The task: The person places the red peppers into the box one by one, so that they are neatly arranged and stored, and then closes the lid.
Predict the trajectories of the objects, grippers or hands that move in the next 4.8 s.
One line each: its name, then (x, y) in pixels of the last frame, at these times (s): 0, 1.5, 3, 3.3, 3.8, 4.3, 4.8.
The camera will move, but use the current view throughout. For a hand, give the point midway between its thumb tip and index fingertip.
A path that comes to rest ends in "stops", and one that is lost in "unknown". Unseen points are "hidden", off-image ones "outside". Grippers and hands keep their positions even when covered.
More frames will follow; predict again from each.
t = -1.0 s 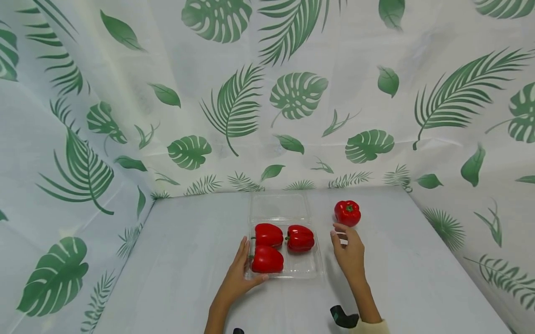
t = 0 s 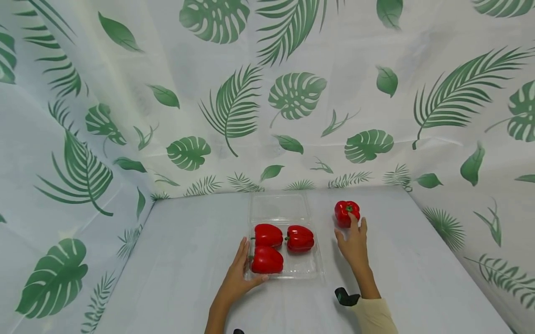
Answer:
red bell pepper: (347, 213) (345, 216) (350, 230) (340, 229) (321, 236) (311, 246) (305, 254)
right hand: (352, 222) (353, 221) (365, 223) (355, 226) (334, 233) (318, 242) (311, 251)

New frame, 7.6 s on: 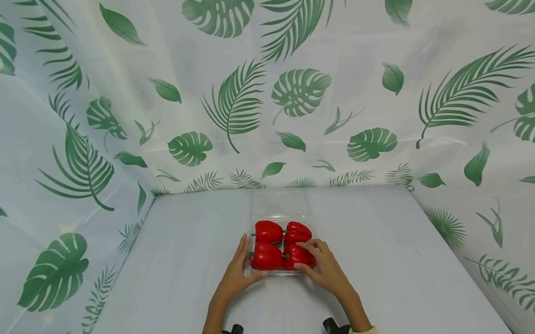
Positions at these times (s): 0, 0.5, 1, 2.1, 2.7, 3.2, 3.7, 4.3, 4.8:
clear plastic hinged box lid: (281, 202) (281, 202) (281, 202) (281, 202) (281, 202) (281, 202) (282, 192) (282, 198) (282, 232)
right hand: (305, 255) (304, 255) (309, 251) (323, 225) (329, 213) (322, 206) (322, 203) (326, 208) (328, 220)

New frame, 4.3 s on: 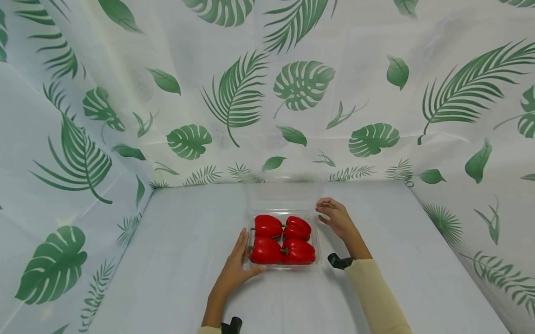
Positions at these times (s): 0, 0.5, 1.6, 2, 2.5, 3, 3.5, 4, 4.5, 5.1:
clear plastic hinged box lid: (283, 193) (282, 227) (283, 237) stops
left hand: (266, 247) (264, 247) (256, 248) stops
right hand: (326, 204) (328, 216) (328, 226) (333, 237) (333, 268) (332, 268) (332, 268) (332, 267) (336, 243) (317, 232)

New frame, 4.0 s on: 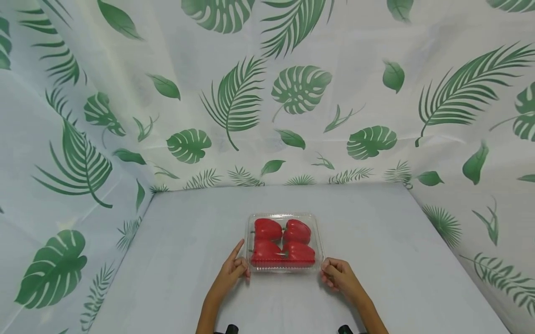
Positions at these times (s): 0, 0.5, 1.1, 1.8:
right hand: (331, 270) (335, 245) (316, 234) (316, 234)

